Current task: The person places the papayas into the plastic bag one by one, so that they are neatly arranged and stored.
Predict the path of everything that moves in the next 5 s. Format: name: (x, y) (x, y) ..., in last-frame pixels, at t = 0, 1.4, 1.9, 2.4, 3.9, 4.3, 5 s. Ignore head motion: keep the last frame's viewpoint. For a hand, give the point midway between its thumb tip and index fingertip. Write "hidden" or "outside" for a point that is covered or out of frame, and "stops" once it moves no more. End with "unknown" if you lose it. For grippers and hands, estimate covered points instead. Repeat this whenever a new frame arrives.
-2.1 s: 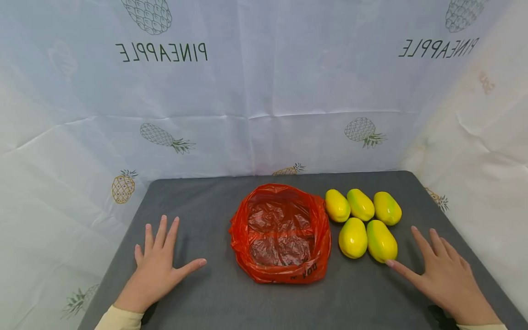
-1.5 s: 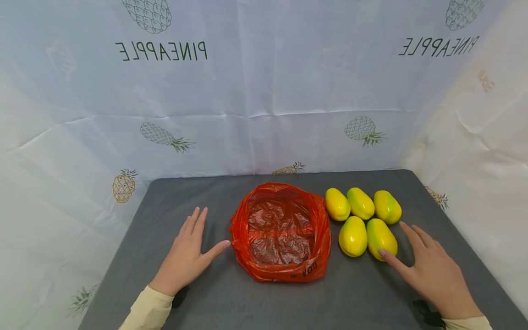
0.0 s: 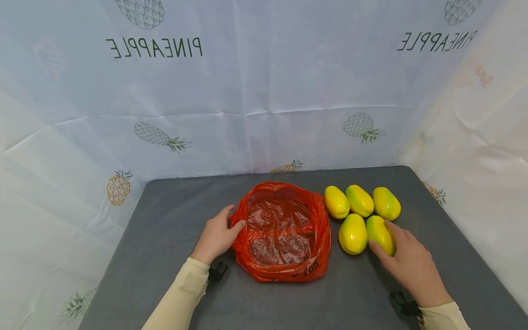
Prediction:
yellow-green papaya: (380, 235) (351, 206) (298, 200) (270, 206) (261, 210) stops
right hand: (382, 233) (353, 206) (298, 200) (268, 205) (258, 210) (259, 211) (263, 209)

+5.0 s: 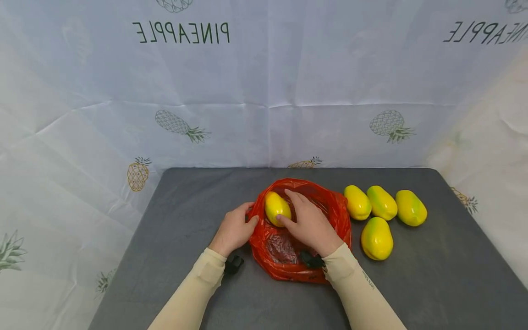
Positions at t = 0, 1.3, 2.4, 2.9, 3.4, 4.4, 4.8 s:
yellow-green papaya: (377, 238) (378, 239) (379, 237) (365, 222) (331, 215) (283, 232) (278, 237)
right hand: (281, 205) (378, 235) (380, 237) (365, 221) (330, 213) (279, 234) (274, 240)

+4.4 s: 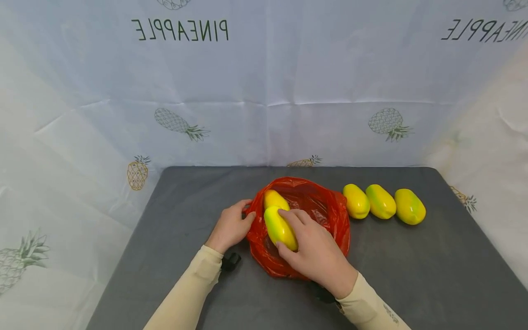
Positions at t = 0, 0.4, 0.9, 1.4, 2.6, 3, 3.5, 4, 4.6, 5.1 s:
yellow-green papaya: (280, 229) (276, 234) (274, 238) stops
right hand: (277, 231) (272, 237) (269, 243) (269, 243) (268, 243) (278, 236) (362, 197) (412, 190) (419, 198) (421, 201)

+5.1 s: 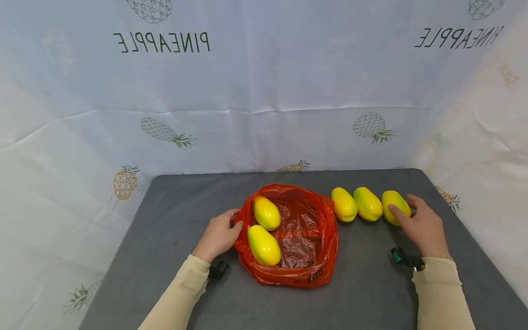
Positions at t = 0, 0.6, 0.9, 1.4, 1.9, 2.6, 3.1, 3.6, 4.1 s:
yellow-green papaya: (396, 207) (396, 208) (400, 205) (399, 197) (375, 194) (335, 200) (301, 204) (291, 207) (288, 208)
right hand: (407, 202) (405, 203) (409, 200) (407, 194) (379, 190) (336, 199) (302, 202) (291, 205) (287, 205)

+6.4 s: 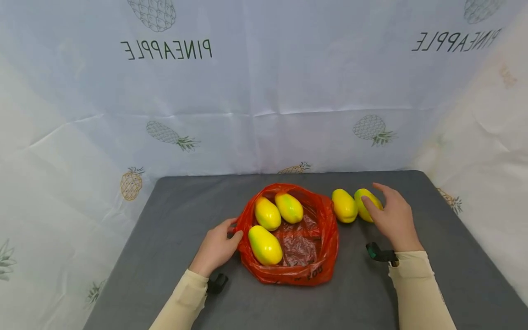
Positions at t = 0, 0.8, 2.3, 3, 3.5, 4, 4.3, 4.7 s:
yellow-green papaya: (368, 205) (368, 205) (372, 197) (336, 200) (307, 220) (300, 234) (299, 240) (300, 249)
right hand: (371, 192) (374, 198) (377, 192) (338, 196) (306, 219) (298, 233) (297, 239) (296, 249)

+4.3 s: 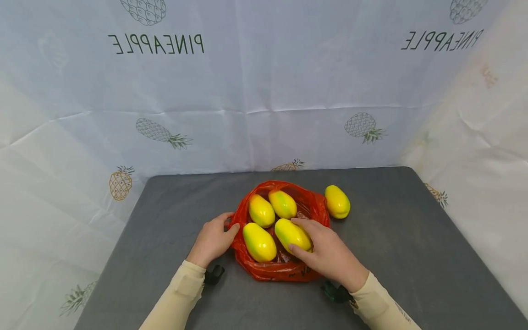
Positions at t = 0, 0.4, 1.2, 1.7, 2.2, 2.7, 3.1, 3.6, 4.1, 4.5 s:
yellow-green papaya: (293, 237) (294, 245) (296, 253) stops
right hand: (291, 236) (290, 245) (292, 256) (293, 248) (318, 197) (335, 190) (336, 192) (336, 195) (338, 195) (342, 194)

